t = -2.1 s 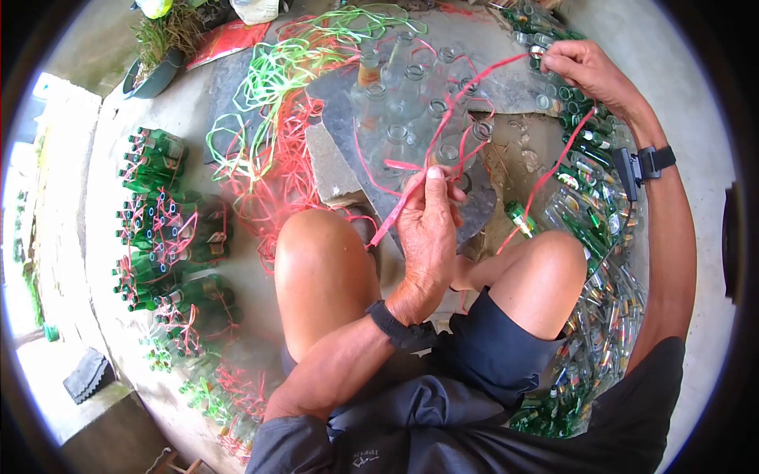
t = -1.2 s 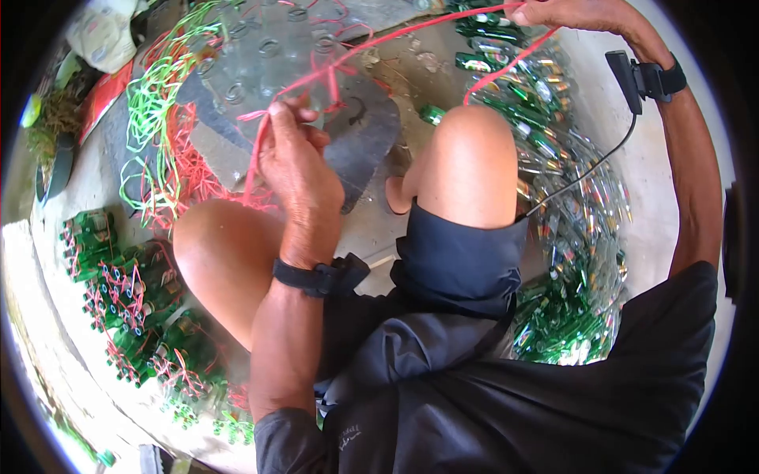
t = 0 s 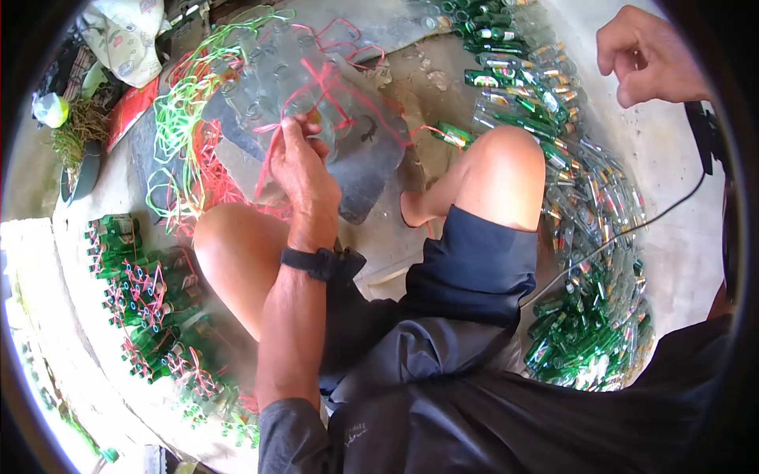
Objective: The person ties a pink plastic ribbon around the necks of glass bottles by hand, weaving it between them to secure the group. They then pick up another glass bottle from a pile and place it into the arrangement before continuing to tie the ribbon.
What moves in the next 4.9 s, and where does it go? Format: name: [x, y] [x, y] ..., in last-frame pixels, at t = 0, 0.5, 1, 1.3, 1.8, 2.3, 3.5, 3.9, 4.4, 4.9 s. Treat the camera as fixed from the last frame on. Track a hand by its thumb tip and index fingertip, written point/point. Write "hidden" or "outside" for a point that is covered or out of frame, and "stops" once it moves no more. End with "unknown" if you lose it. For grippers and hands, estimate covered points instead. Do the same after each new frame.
pink plastic ribbon: [323, 78] [322, 84] [322, 79] [320, 79] [318, 80] [308, 72] [233, 98] [226, 121] [245, 114] [247, 114]
left hand: [287, 118]/[304, 117] [292, 117]/[306, 118] [292, 116]/[306, 117] [292, 117]/[304, 118] [289, 119]/[306, 120] [287, 122]/[307, 118] [282, 131]/[305, 121] stops
right hand: [609, 111]/[600, 80] [564, 351]/[569, 321] [625, 318]/[628, 288] [580, 188]/[555, 129] [364, 86]/[358, 67] [332, 49]/[345, 58] [163, 57]/[175, 47] [168, 88]/[181, 66] [211, 62]/[219, 46] [232, 38]/[247, 26]

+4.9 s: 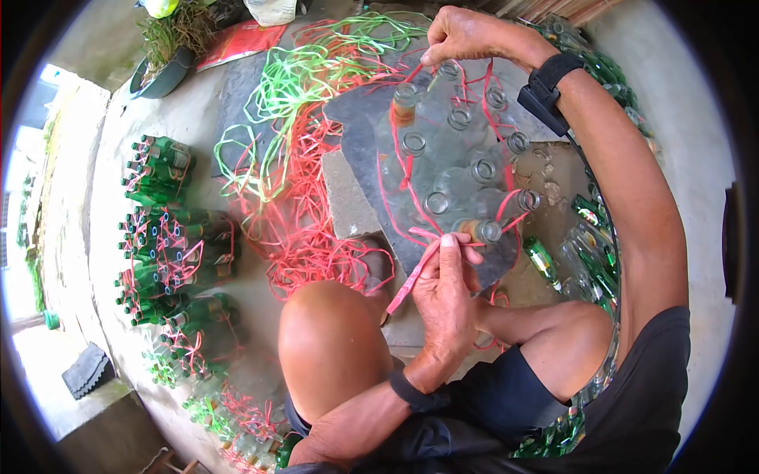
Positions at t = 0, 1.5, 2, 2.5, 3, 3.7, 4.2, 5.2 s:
pink plastic ribbon: [407, 175] [400, 175] [400, 168] [438, 220] [436, 219] [435, 217] [436, 217] [479, 218]
left hand: [446, 237]/[468, 238] [447, 232]/[467, 233] [459, 234]/[466, 227] [475, 239]/[466, 223] [471, 239]/[467, 228] [481, 242]/[468, 225] [489, 241]/[475, 223] [480, 229]/[465, 216]
right hand: [425, 60]/[445, 56] [496, 98]/[490, 109] [520, 142]/[512, 143] [518, 215]/[515, 154] [510, 215]/[519, 160] [511, 212]/[521, 172] [512, 213]/[524, 178] [506, 211]/[524, 186]

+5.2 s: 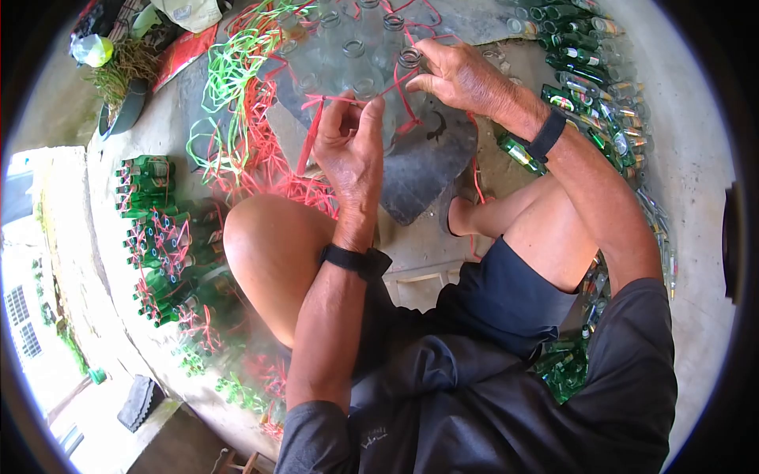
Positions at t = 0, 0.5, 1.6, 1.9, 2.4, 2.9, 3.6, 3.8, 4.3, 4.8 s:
pink plastic ribbon: [379, 95] [377, 90] [370, 98] [373, 97] [369, 99] [345, 97] [364, 101] stops
left hand: [376, 101]/[362, 97] [368, 100]/[354, 99] [410, 89]/[385, 66] [408, 85]/[389, 64] [410, 88]/[387, 63] [414, 87]/[397, 73] [416, 83]/[393, 65] [418, 78]/[389, 63] [410, 74]/[395, 64] [407, 74]/[396, 64]
right hand: [409, 83]/[419, 55] [407, 87]/[422, 62] [418, 83]/[434, 70] [427, 90]/[438, 85] [426, 96]/[435, 95] [415, 84]/[411, 77] [384, 69]/[393, 56] [382, 62]/[386, 56] [393, 48]/[409, 39] [423, 50]/[428, 45]

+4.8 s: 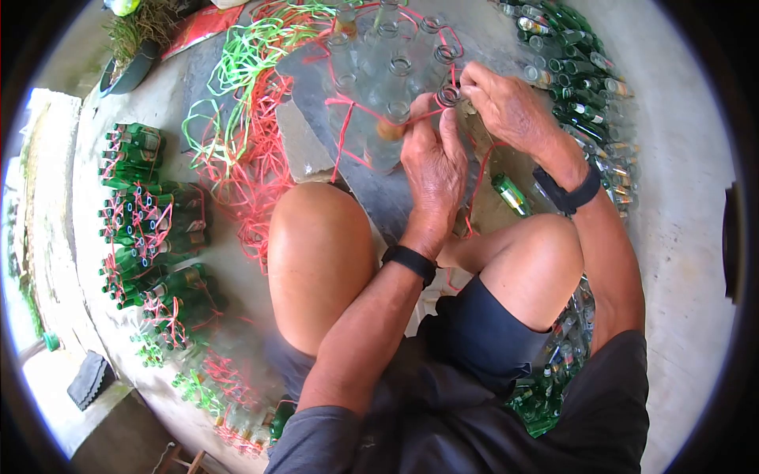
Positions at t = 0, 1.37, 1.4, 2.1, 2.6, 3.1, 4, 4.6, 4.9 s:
pink plastic ribbon: [398, 124] [397, 122] [397, 123] [387, 134] [392, 134] [406, 139] [399, 138] [387, 135] [388, 134]
left hand: [447, 109]/[436, 95] [454, 112]/[442, 102] [452, 114]/[442, 107] [443, 141]/[436, 134] [444, 144]/[433, 131] [449, 167]/[457, 176] [414, 155]/[413, 163] [401, 142]/[392, 141] [395, 143]/[391, 148]
right hand: [466, 89]/[470, 84] [472, 116]/[480, 117] [472, 117]/[481, 117] [469, 147]/[480, 149] [474, 166]/[485, 160] [470, 195]/[473, 190] [455, 141]/[447, 134] [430, 125]/[419, 127] [433, 127]/[423, 130]

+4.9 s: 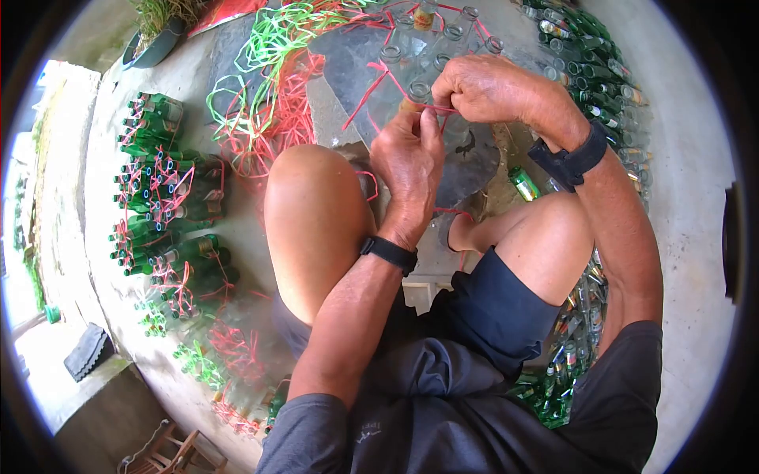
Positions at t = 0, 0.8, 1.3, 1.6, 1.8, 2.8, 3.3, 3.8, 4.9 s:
pink plastic ribbon: [421, 104] [428, 104] [433, 103] [438, 104] [438, 103] [449, 100] [447, 102] [445, 107] [435, 108]
left hand: [428, 111]/[423, 118] [432, 112]/[433, 128] [431, 111]/[442, 128] [436, 107]/[445, 130] [438, 106]/[447, 127] [444, 107]/[454, 131] [444, 108]/[456, 128] [442, 108]/[451, 131] [431, 120]/[438, 128]
right hand: [463, 100]/[453, 103] [450, 98]/[451, 96] [456, 74]/[458, 86] [467, 64]/[463, 76] [474, 65]/[467, 71] [477, 71]/[455, 46] [456, 67]/[438, 45] [445, 66]/[434, 55] [465, 101]/[453, 61]

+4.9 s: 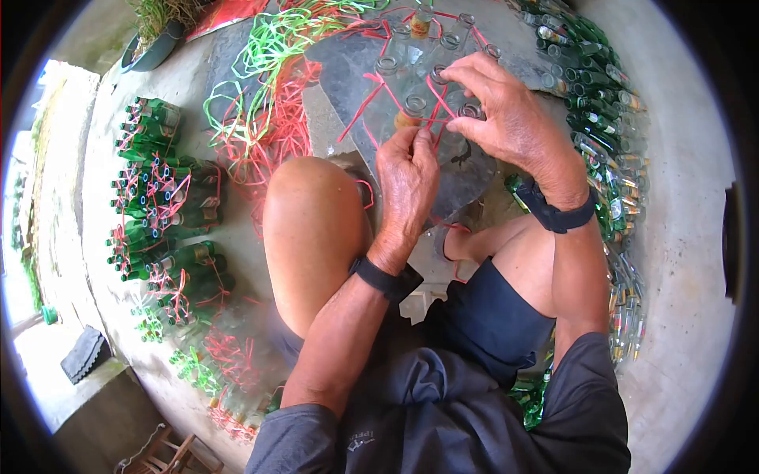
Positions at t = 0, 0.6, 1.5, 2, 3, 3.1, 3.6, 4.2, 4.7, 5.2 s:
pink plastic ribbon: [431, 120] [428, 119] [429, 117] [430, 118] [447, 108] [446, 106] [436, 106] stops
left hand: [426, 132]/[433, 140] [420, 131]/[428, 136] [420, 134]/[421, 138] [423, 134]/[420, 144] [434, 93]/[425, 95] [436, 91]/[427, 91] [419, 85]/[408, 81] [414, 86]/[405, 82] [404, 93]/[395, 93] [399, 98]/[396, 96]

